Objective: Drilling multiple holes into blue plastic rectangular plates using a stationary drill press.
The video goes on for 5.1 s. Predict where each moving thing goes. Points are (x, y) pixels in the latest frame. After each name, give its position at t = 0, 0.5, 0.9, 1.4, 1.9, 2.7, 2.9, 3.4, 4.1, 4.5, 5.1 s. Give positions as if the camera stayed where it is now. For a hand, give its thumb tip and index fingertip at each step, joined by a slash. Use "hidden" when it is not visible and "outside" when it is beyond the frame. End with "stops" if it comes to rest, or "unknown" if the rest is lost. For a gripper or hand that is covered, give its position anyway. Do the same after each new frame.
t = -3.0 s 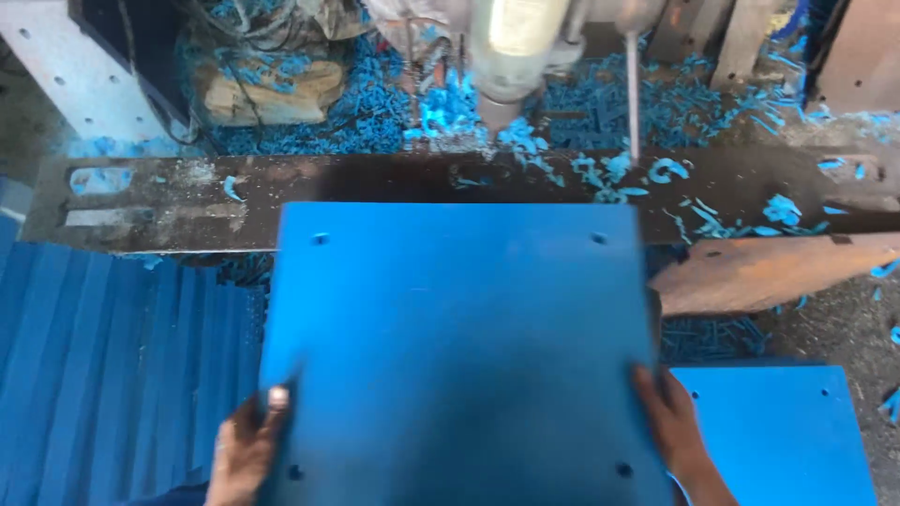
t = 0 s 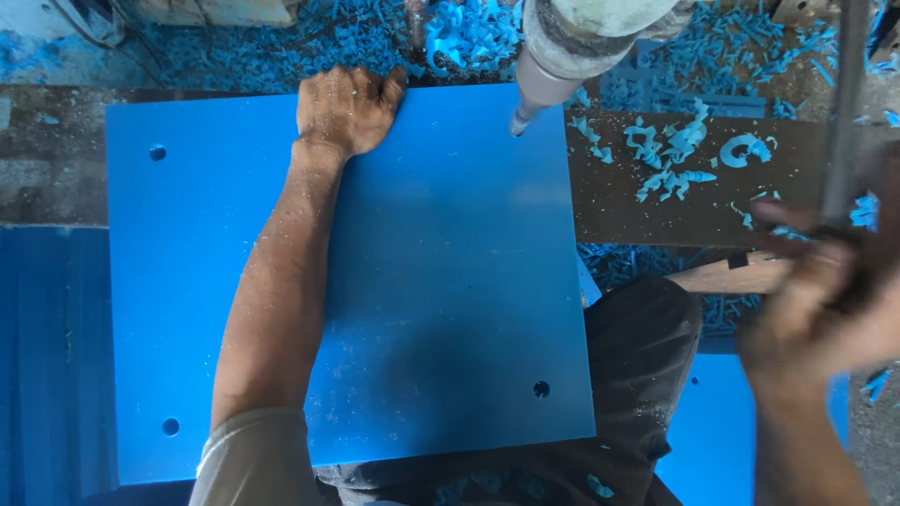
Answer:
metal drill press feed lever: (847, 119) (706, 71) (706, 71) (750, 51) (800, 27) (767, 20) (767, 21) (770, 22) (764, 21) (763, 20) (752, 16)
left hand: (396, 76)/(386, 90) (390, 81)/(369, 72) (383, 71)/(358, 84) (380, 75)/(375, 85) (375, 82)/(373, 89) stops
right hand: (823, 251)/(825, 229) (709, 125)/(761, 67) unknown

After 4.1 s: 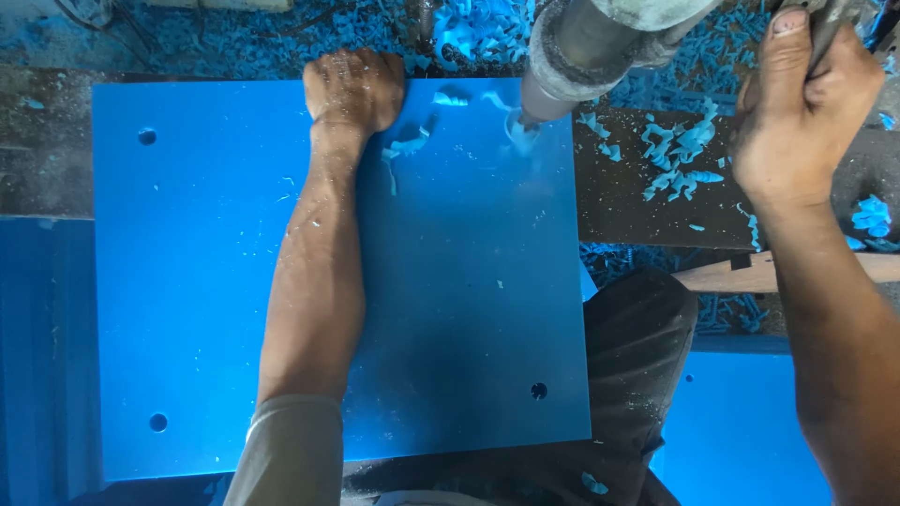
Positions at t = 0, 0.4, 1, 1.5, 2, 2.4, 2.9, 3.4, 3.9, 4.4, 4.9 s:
metal drill press feed lever: (827, 31) (823, 29) (810, 24) (809, 18) (800, 14) (810, 9) (807, 6) (803, 6) outside stops
right hand: (782, 24)/(762, 71) (783, 28)/(768, 79) (775, 11)/(759, 60) (773, 10)/(758, 63) (771, 1)/(759, 62) outside/(771, 53) outside/(772, 43) outside/(771, 45) outside/(773, 25) (774, 4)/outside outside

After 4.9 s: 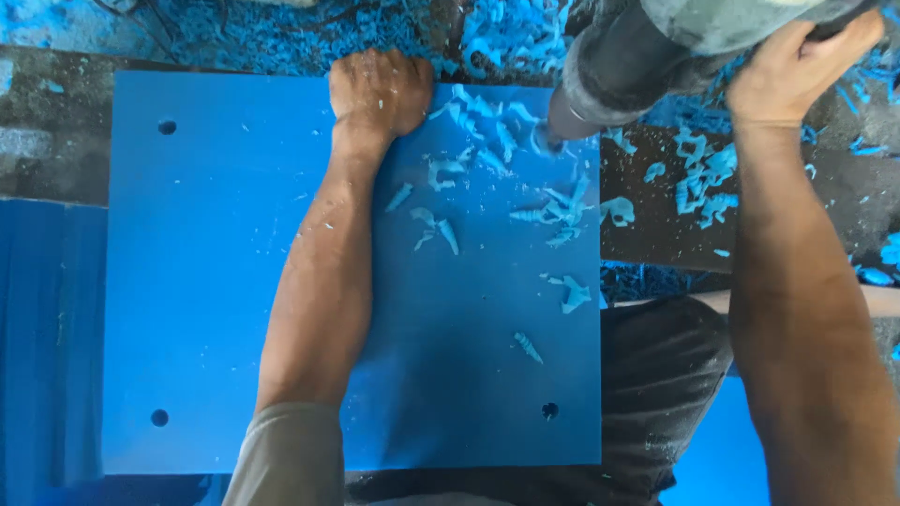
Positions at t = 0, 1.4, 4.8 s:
blue plastic plate with corner holes: (354, 275) (360, 279) (429, 306)
metal drill press feed lever: (841, 20) (869, 6) outside
left hand: (415, 74)/(406, 84) (424, 82)/(417, 89) (296, 406)/(267, 383)
right hand: (809, 16)/outside (764, 14)/outside outside

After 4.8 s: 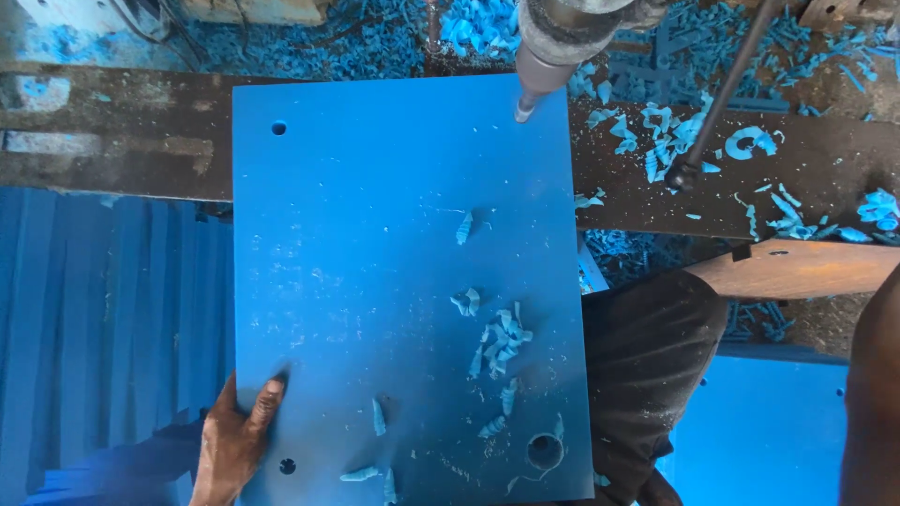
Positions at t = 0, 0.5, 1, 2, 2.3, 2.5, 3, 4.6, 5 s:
blue plastic plate with corner holes: (408, 292) (417, 283) (428, 304) (424, 305) (430, 307) (431, 306) (412, 302) (409, 294) (413, 289)
metal drill press feed lever: (728, 87) (728, 87) (728, 87) (787, 20) (786, 29) (783, 27) (778, 28) hidden (646, 37)
left hand: (283, 384)/(261, 372) (308, 281)/(252, 224) (402, 85)/(402, 81) (396, 88)/(393, 92) (398, 89)/(394, 95) (398, 90)/(394, 97) (396, 87)/(390, 94) (387, 81)/(382, 96) (391, 68)/(378, 89)
right hand: (893, 381)/(881, 380) (861, 301)/(848, 303) outside/(894, 99) (722, 53)/(750, 85) (711, 67)/(757, 94) (724, 75)/(759, 90) (709, 61)/(745, 80) (498, 12)/outside (507, 104)/(550, 67)

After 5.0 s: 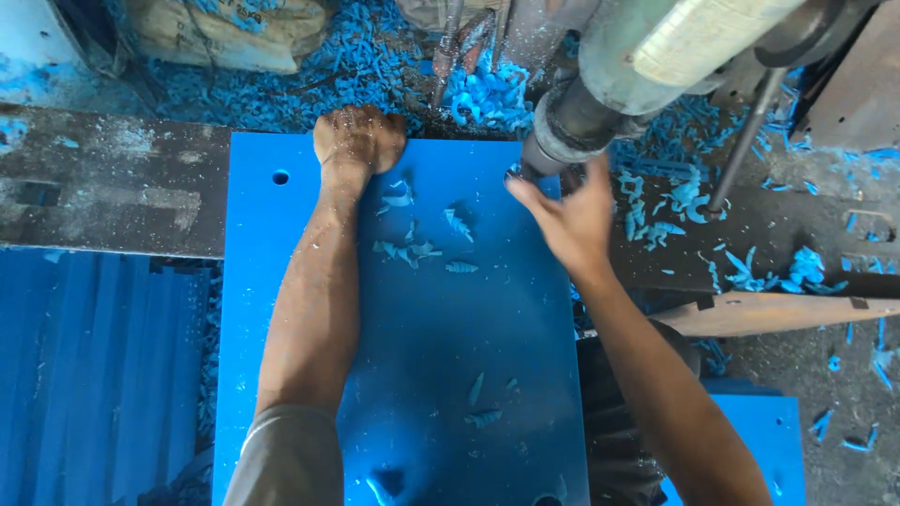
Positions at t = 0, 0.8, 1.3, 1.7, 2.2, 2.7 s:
metal drill chuck with bit: (543, 157) (556, 157) (562, 169) (554, 147) (551, 147) (547, 151)
left hand: (394, 115)/(375, 132) (395, 125)/(393, 134) (390, 133)/(397, 138) (381, 127)/(384, 134) (382, 117)/(368, 139) (386, 118)/(368, 133)
right hand: (522, 173)/(565, 142) (527, 173)/(544, 125) (532, 181)/(543, 132) (507, 162)/(537, 132) (506, 172)/(530, 132) (500, 172)/(524, 134)

